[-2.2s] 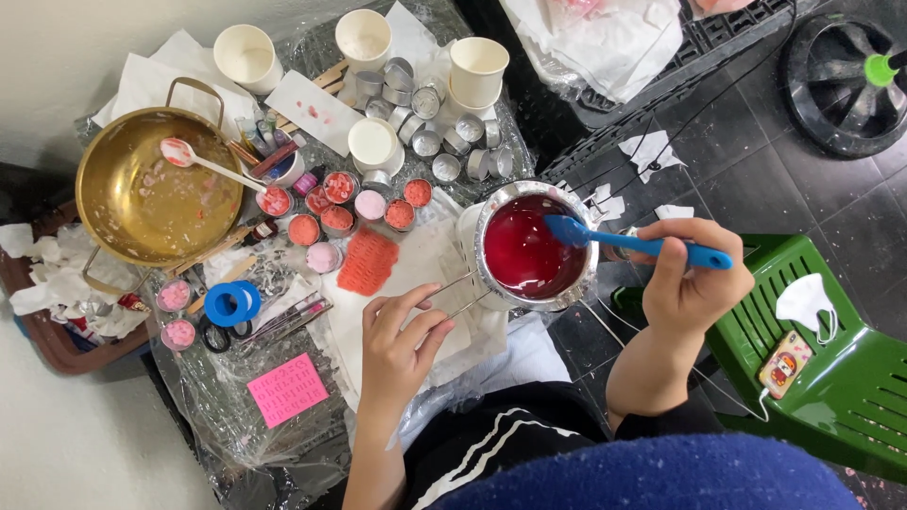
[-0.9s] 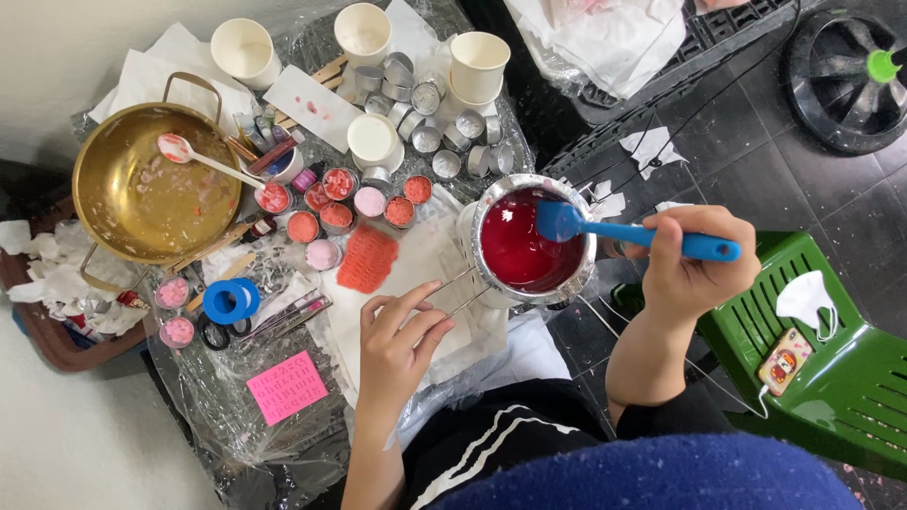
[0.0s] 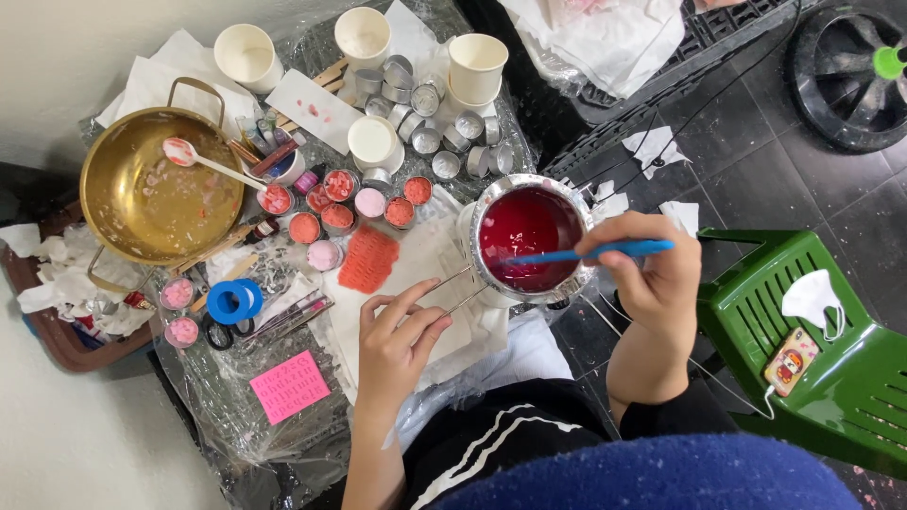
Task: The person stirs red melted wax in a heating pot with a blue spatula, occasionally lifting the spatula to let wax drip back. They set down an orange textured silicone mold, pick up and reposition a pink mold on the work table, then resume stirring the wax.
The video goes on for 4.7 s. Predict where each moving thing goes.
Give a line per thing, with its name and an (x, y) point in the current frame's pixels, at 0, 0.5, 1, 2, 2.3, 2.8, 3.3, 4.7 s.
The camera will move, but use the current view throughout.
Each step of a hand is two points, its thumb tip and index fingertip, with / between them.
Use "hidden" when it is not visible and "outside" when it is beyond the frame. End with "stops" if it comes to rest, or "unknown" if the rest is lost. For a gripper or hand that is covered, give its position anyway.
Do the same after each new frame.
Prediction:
blue silicone spatula: (584, 254) (601, 214) (595, 261) (603, 254) (597, 252) (591, 235) (596, 258) (587, 236)
right hand: (604, 244)/(604, 231) (634, 208)/(642, 192) (633, 248)/(626, 229) (639, 244)/(634, 222) (634, 241)/(625, 226) (619, 240)/(613, 220) (630, 249)/(621, 232) (608, 241)/(609, 230)

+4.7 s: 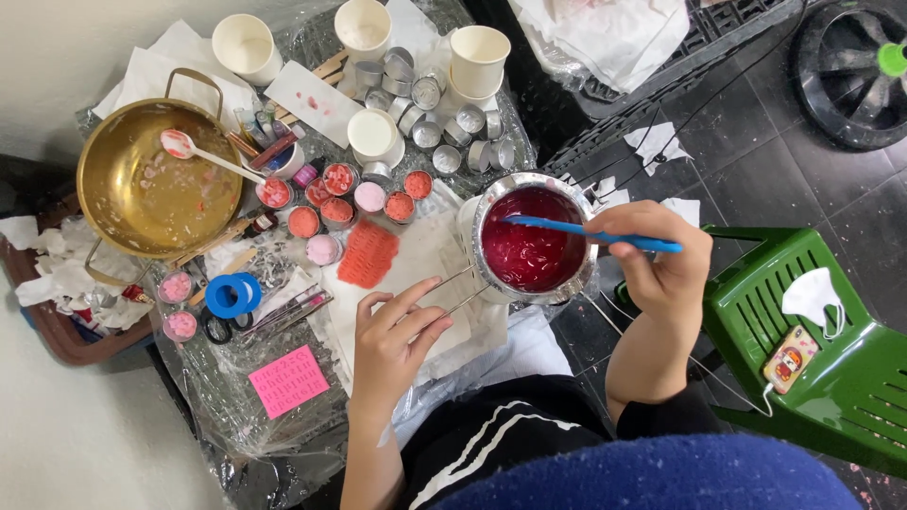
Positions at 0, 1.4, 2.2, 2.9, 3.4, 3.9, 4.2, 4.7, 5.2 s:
blue silicone spatula: (590, 234) (607, 222) (603, 256) (596, 232) (604, 255) (606, 225) (628, 227) (647, 238) (671, 252)
right hand: (611, 239)/(612, 228) (636, 229)/(635, 215) (640, 248)/(633, 237) (620, 235)/(620, 222) (635, 244)/(631, 235) (628, 225)/(628, 214) (665, 239)/(664, 216) (701, 274)/(703, 235) (734, 263)/(742, 238)

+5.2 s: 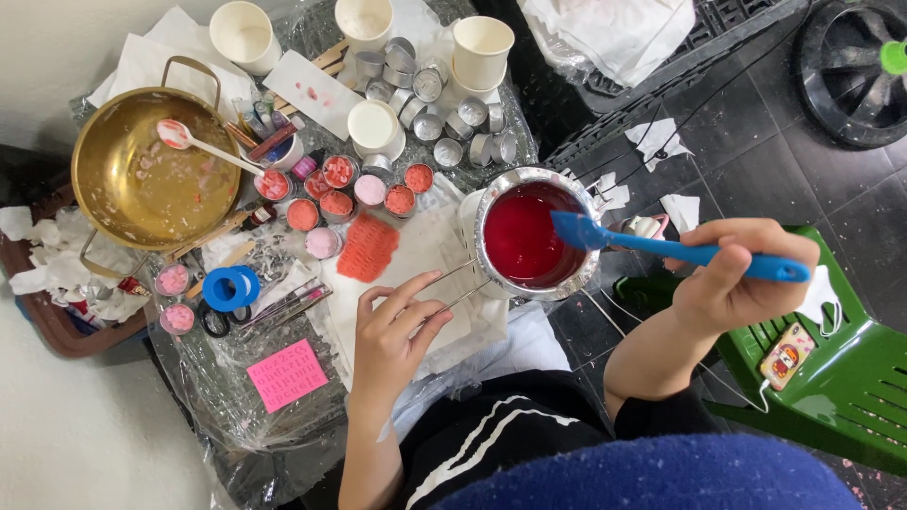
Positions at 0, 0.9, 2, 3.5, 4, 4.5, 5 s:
blue silicone spatula: (675, 249) (652, 228) (645, 220) (649, 246) (632, 250) (623, 226) (649, 224)
left hand: (450, 317)/(438, 311) (476, 310)/(455, 273) stops
right hand: (740, 261)/(747, 235) (693, 191)/(687, 202) (688, 166)/(689, 183) (694, 226)/(694, 218) (668, 239)/(669, 238) (667, 206)/(666, 208) (703, 200)/(692, 197)

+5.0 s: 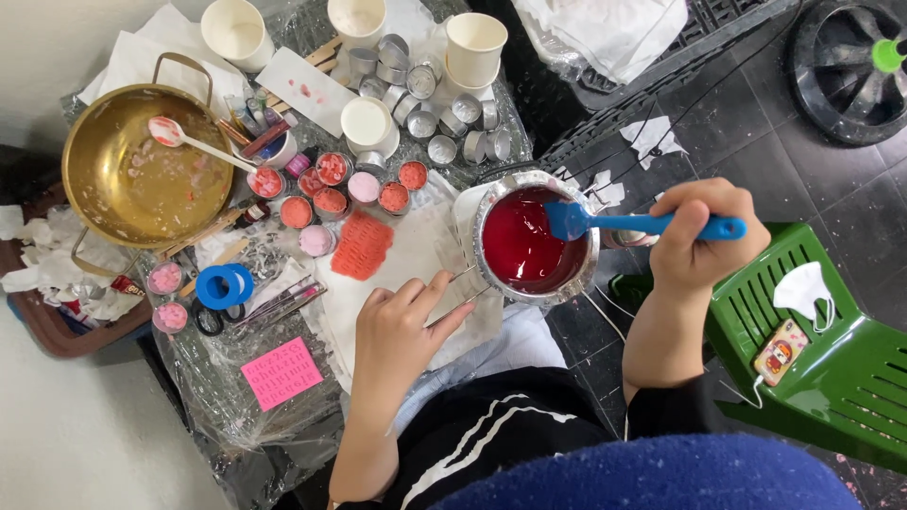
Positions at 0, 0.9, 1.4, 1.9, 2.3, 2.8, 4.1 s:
blue silicone spatula: (643, 224) (660, 242) (604, 237) (618, 230) (621, 239) (623, 249) (646, 252)
right hand: (697, 201)/(686, 197) (718, 241)/(715, 226) (652, 237)/(646, 227) (660, 216)/(661, 207) (663, 213)/(648, 217) (660, 227)/(646, 224) (725, 230)/(705, 236)

